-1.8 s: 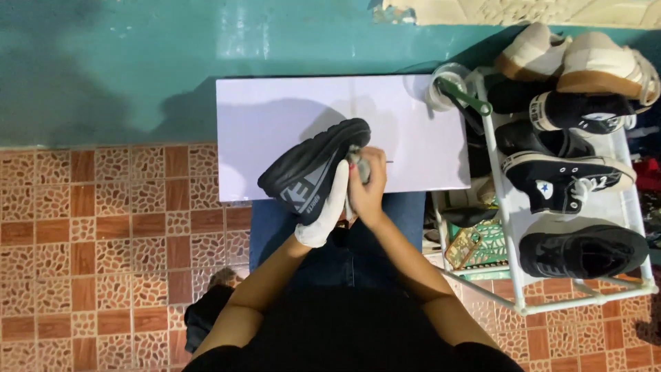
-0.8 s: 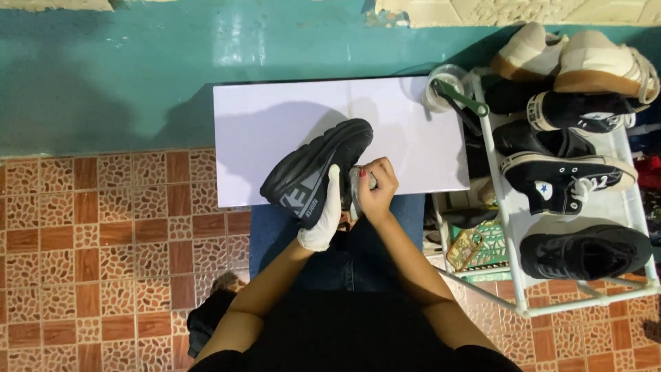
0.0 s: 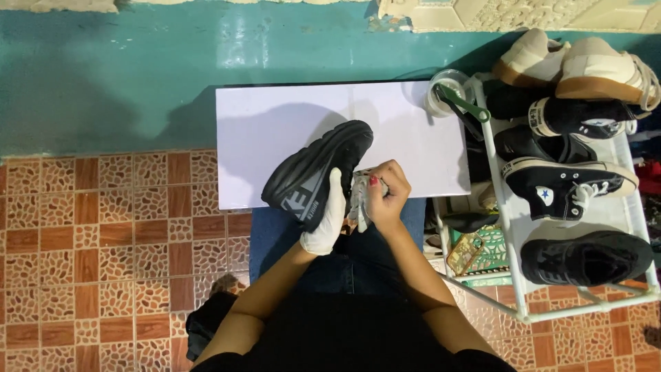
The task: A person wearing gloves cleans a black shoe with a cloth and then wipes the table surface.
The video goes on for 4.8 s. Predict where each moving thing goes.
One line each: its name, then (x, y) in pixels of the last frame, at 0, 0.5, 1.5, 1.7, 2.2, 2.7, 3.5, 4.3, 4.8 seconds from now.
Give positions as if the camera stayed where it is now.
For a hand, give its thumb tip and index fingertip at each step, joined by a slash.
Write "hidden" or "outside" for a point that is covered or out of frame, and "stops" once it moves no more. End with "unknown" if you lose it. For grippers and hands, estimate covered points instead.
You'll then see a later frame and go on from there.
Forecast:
black sneaker with grey lettering: (316, 173) (320, 175) (319, 174) (315, 172) (310, 168) (303, 159) (303, 156) (300, 160) (309, 145)
green patterned cloth: (362, 194) (360, 188) (358, 169) (366, 147) (368, 153) (378, 148) (340, 150) (321, 165) (365, 181)
left hand: (342, 180)/(319, 161) (346, 178)/(320, 162) (343, 171)/(319, 169) (335, 168)/(315, 170) (327, 158)/(318, 173) (333, 165)/(317, 166) (319, 155)/(297, 167) (304, 179)/(299, 146) (255, 188)/(277, 173)
right hand: (369, 172)/(365, 183) (366, 158)/(364, 175) (364, 150)/(362, 163) (366, 135)/(369, 145) (370, 123)/(374, 135) (386, 113)/(389, 127) (335, 125)/(344, 131) (304, 130)/(315, 135) (380, 148)/(379, 167)

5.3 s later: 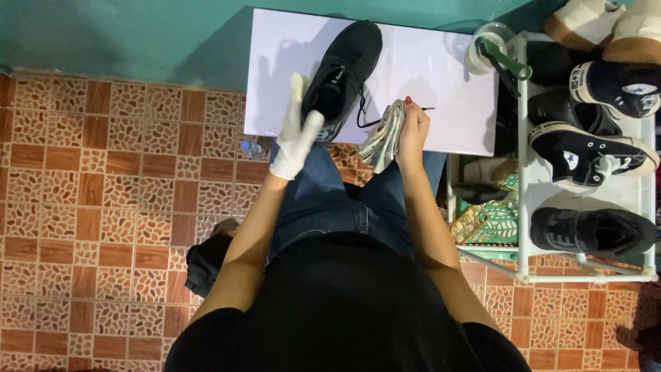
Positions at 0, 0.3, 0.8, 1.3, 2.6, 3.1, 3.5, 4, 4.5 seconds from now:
green patterned cloth: (384, 136) (343, 146) (329, 139) (363, 126) (421, 98) (463, 106) (470, 112) (484, 119) (484, 119)
left hand: (320, 116)/(297, 78) (295, 102)/(301, 84) (300, 109)/(297, 90) (312, 118)/(303, 98) (351, 117)/(315, 100) (330, 127)/(317, 100) (328, 83)/(318, 77) (333, 64)/(331, 66) (284, 42)/(290, 54)
right hand: (409, 100)/(403, 124) (358, 119)/(356, 109) (339, 91)/(344, 98) (378, 92)/(384, 89) (428, 71)/(439, 79) (435, 104)/(455, 81) (433, 108)/(457, 84) (378, 118)/(373, 117) (442, 81)/(436, 104)

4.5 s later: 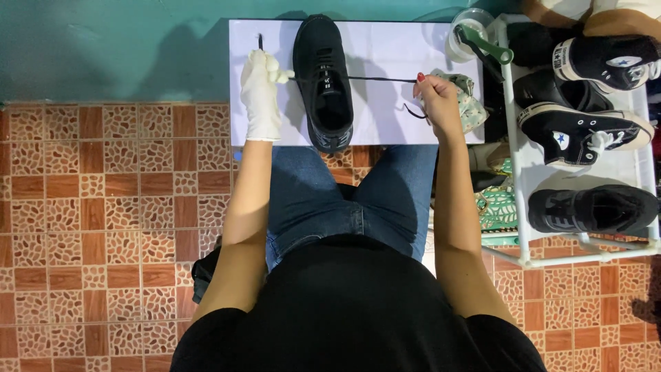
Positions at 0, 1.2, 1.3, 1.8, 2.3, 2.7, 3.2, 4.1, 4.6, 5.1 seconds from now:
black sneaker with grey lettering: (324, 83) (328, 98) (329, 97) (326, 96) (328, 93) stops
left hand: (257, 51)/(264, 62) (321, 71)/(335, 103) (326, 66)/(333, 99) (325, 86)/(331, 92) (332, 79)/(332, 80) (330, 84)/(320, 80) (242, 54)/(235, 82) (306, 88)/(307, 79) (305, 86)/(304, 94) (292, 84)/(289, 101)
right hand: (420, 74)/(417, 97) (368, 65)/(347, 50) (352, 74)/(342, 55) (343, 92)/(335, 85) (340, 57)/(336, 83) (331, 62)/(323, 64) (421, 39)/(410, 37) (345, 83)/(342, 75) (350, 72)/(351, 72) (364, 82)/(366, 83)

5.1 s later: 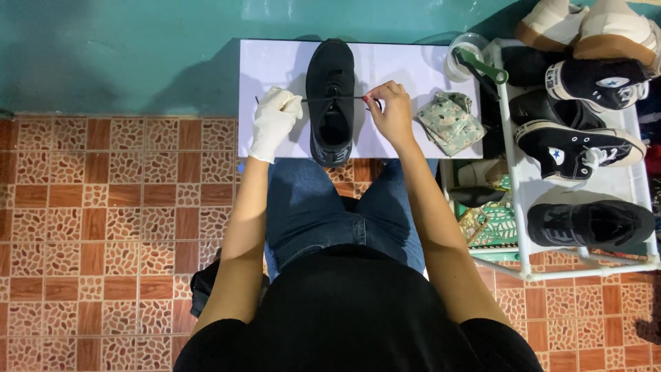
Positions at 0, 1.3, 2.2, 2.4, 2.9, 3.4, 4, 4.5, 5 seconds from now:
left hand: (299, 97)/(295, 113) (324, 106)/(319, 81) (306, 104)/(298, 109) (294, 94)/(288, 89) (331, 73)/(343, 77) (326, 72)/(335, 90) (320, 72)/(327, 79) (327, 97)/(336, 96) (323, 91)/(329, 96)
right hand: (367, 96)/(369, 97) (343, 108)/(350, 84) (362, 103)/(361, 101) (369, 106)/(368, 104) (359, 81)/(349, 76) (343, 75)/(340, 74) (340, 83)/(336, 83) (346, 91)/(339, 86) (340, 76)/(328, 83)

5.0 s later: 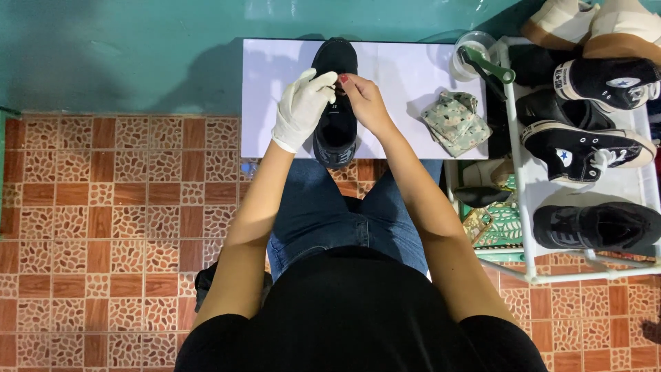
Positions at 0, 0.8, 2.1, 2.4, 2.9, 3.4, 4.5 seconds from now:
black sneaker with grey lettering: (597, 226) (597, 226) (597, 226) (597, 226) (597, 226) (616, 228) (646, 230)
left hand: (326, 92)/(332, 96) (321, 92)/(317, 81) (315, 102)/(310, 101) (322, 101)/(305, 105) (317, 120)/(299, 105) (355, 153)/(334, 116) (348, 138)/(326, 143)
right hand: (343, 76)/(331, 84) (329, 90)/(330, 90) (377, 75)/(373, 75) (382, 82)/(378, 84) (460, 102)/(466, 95) (566, 186)/(596, 189) (602, 218)/(639, 250)

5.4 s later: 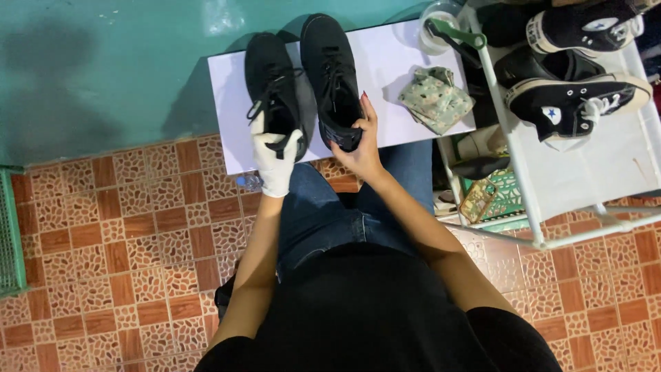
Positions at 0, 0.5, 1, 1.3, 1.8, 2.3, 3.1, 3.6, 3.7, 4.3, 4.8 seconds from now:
green patterned cloth: (436, 99) (436, 99) (437, 88) (434, 90) (406, 103) (375, 151) (350, 152) (366, 170) (380, 156) (362, 152) (359, 155)
left hand: (297, 130)/(277, 134) (314, 133)/(287, 116) (340, 143)/(323, 106) (348, 139)/(336, 130) (341, 117)/(323, 143) (348, 133)/(336, 135) (339, 122)/(333, 125) (342, 124)/(333, 129) (349, 129)/(332, 130) (340, 121)/(333, 116) (340, 121)/(333, 117)
right hand: (332, 137)/(356, 129) (384, 109)/(403, 89) (420, 104)/(428, 75) (416, 103)/(433, 71) (404, 116)/(412, 89) (377, 156)/(383, 137) (354, 160)/(359, 140) (367, 173)/(373, 155) (377, 160)/(386, 147) (359, 144)/(357, 133) (353, 148)/(353, 148)

